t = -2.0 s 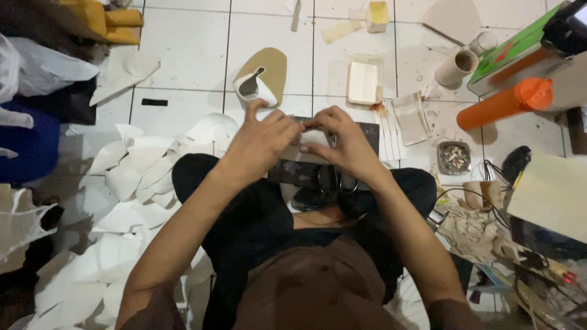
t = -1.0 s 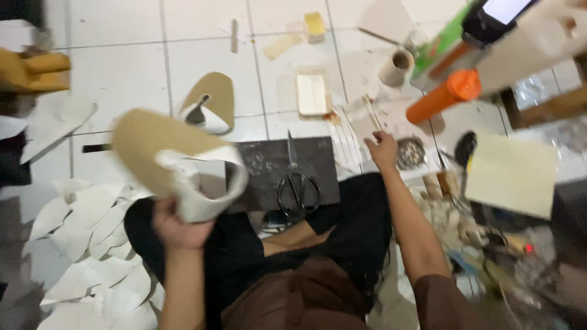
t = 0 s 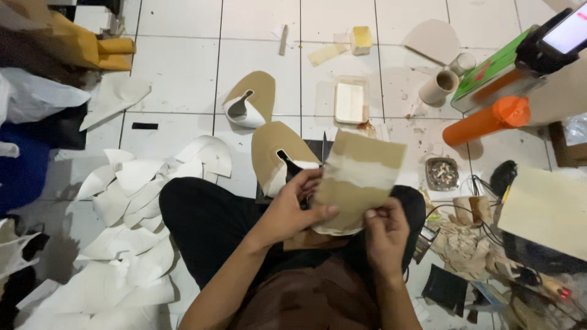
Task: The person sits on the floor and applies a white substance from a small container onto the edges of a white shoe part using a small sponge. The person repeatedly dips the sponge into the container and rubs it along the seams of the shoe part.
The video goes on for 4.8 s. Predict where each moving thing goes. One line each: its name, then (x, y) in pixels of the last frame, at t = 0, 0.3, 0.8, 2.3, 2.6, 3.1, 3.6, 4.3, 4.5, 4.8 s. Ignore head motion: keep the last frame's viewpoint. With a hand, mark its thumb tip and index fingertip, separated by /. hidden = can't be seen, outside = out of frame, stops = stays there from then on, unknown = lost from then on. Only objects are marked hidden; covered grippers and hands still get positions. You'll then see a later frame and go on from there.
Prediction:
thin tan sponge sheet: (360, 182) (344, 209) (340, 196) (328, 200) (335, 196) (324, 184) (379, 144) (352, 108) (358, 100) (359, 110)
left hand: (337, 216)/(331, 178) (331, 218)/(333, 206) (320, 193)/(329, 194) (335, 218)/(331, 214) (339, 199)/(336, 205) (333, 194)/(333, 195) (301, 198)/(288, 198) (291, 194)/(287, 192) (293, 190)/(284, 189) (277, 172)/(254, 173)
right hand: (371, 216)/(374, 213) (396, 209)/(373, 191) (352, 232)/(345, 230) (342, 215)/(353, 204) (342, 205)/(357, 197) (331, 211)/(333, 184) (370, 144)/(375, 142) (350, 112)/(354, 114) (355, 104)/(361, 103) (349, 116)/(359, 108)

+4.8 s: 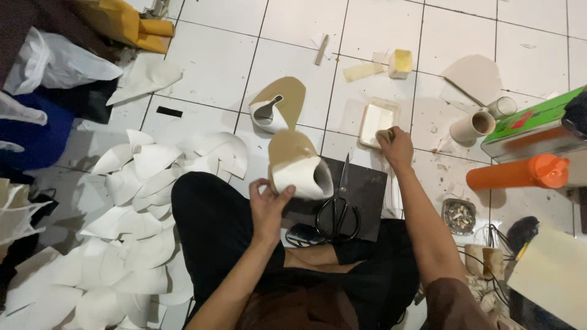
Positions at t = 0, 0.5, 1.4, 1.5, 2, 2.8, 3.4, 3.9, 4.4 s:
tan and white shoe upper: (298, 167) (279, 155) (288, 184) (289, 187) (297, 191) (303, 208) (300, 207) (302, 214) (306, 207)
thin tan sponge sheet: (386, 136) (400, 125) (339, 203) (333, 206) (357, 205) (341, 253) (352, 232) (366, 226) (348, 256)
left hand: (295, 190)/(271, 185) (285, 186)/(281, 158) (294, 202)/(315, 186) (294, 206)/(314, 193) (293, 222)/(311, 203) (293, 209)/(309, 197) (320, 244)/(324, 213) (317, 252)/(327, 227) (313, 247)/(327, 223)
right hand: (375, 141)/(387, 135) (391, 126)/(401, 124) (331, 218)/(333, 200) (327, 221)/(333, 208) (346, 213)/(346, 198) (345, 258)/(327, 249) (347, 240)/(351, 231) (365, 231)/(364, 218) (353, 257)/(338, 245)

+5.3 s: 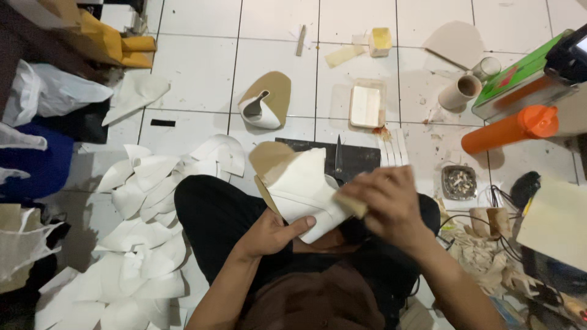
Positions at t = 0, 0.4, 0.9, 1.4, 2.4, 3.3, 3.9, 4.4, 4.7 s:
tan and white shoe upper: (296, 190) (295, 182) (287, 179) (269, 181) (267, 160) (300, 171) (295, 173) (304, 181) (302, 177)
thin tan sponge sheet: (349, 204) (331, 223) (344, 197) (400, 101) (372, 114) (342, 163) (326, 190) (321, 194) (324, 198)
left hand: (313, 224)/(323, 202) (314, 225)/(325, 207) (316, 221)/(324, 200) (263, 187)/(260, 165) (271, 171)/(268, 148) (294, 168)/(313, 164) (270, 160)/(309, 150) (291, 162)/(330, 157) (275, 166)/(317, 144)
right hand: (360, 208)/(345, 196) (339, 225)/(326, 218) (334, 201)/(334, 189) (391, 104)/(399, 95) (369, 119)/(377, 122) (330, 170)/(325, 155) (325, 202)/(319, 186) (327, 204)/(320, 192) (326, 207)/(327, 200)

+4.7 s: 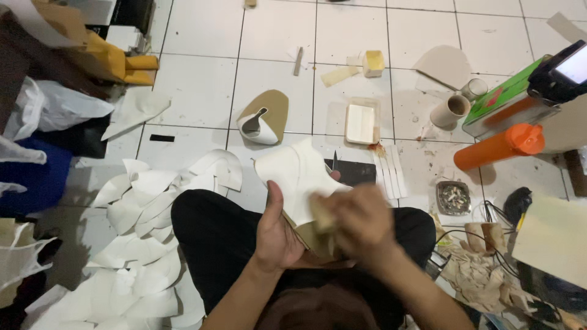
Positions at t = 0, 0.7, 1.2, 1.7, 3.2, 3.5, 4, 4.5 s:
tan and white shoe upper: (301, 194) (315, 213) (314, 208) (316, 197) (320, 224) (320, 226) (316, 223) (324, 205)
thin tan sponge sheet: (323, 215) (357, 205) (338, 218) (313, 240) (367, 227) (359, 227) (369, 226) (320, 246)
left hand: (276, 183)/(315, 162) (274, 197)/(320, 183) (275, 195)/(320, 180) (283, 195)/(332, 188) (289, 200)/(323, 202) (303, 201)/(333, 206) (303, 196)/(328, 200) (306, 197)/(348, 202)
right hand: (325, 224)/(326, 217) (353, 206)/(356, 202) (335, 212)/(340, 209) (308, 240)/(311, 231) (370, 233)/(360, 220) (366, 230)/(352, 221) (369, 229)/(359, 219) (325, 256)/(314, 234)

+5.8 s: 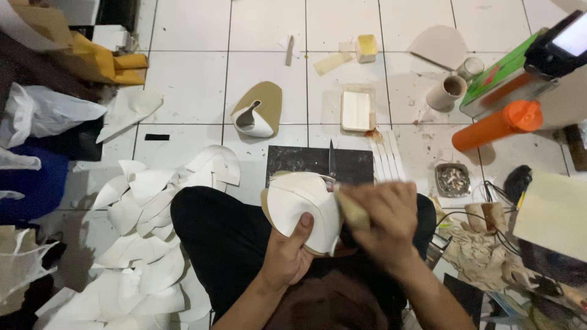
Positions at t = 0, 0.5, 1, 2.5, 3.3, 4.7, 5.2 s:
tan and white shoe upper: (301, 211) (300, 212) (298, 210) (313, 216) (316, 210) (318, 215) (323, 214)
thin tan sponge sheet: (351, 208) (355, 203) (343, 186) (341, 215) (350, 214) (361, 215) (345, 208)
left hand: (309, 221)/(311, 193) (308, 220)/(309, 196) (310, 222)/(314, 198) (298, 202)/(323, 196) (280, 188)/(322, 183) (299, 206)/(334, 200) (311, 208)/(348, 199)
right hand: (344, 205)/(344, 196) (350, 205)/(349, 195) (333, 192)/(339, 179) (339, 223)/(335, 209) (341, 216)/(344, 211) (362, 218)/(355, 206) (361, 209)/(341, 198)

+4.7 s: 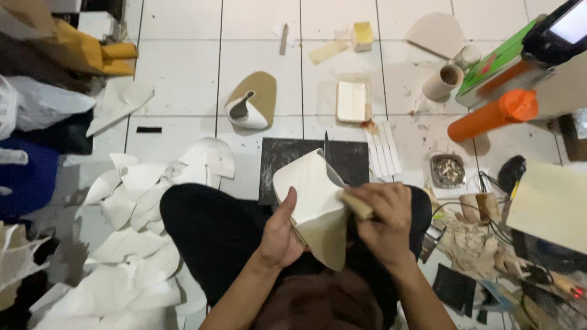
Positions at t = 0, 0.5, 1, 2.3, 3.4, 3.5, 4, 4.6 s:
tan and white shoe upper: (312, 204) (317, 203) (299, 186) (300, 196) (142, 36) (115, 39) (136, 117) (136, 117)
tan and white shoe upper: (251, 101) (251, 101) (251, 101) (251, 101) (251, 101) (251, 101) (251, 101) (231, 125)
thin tan sponge sheet: (356, 204) (339, 197) (333, 212) (335, 179) (401, 190) (400, 189) (388, 176) (358, 94)
left hand: (292, 196)/(329, 189) (305, 197)/(342, 188) (302, 201)/(300, 178) (321, 218)/(317, 191) (135, 42)/(136, 35) (108, 50)/(102, 38) (206, 113)/(200, 112) (202, 137)/(208, 132)
right hand: (356, 207)/(350, 195) (355, 198)/(335, 187) (336, 220)/(324, 207) (331, 184)/(331, 176) (392, 190)/(395, 187) (392, 190)/(396, 186) (376, 178)/(390, 170) (357, 103)/(360, 95)

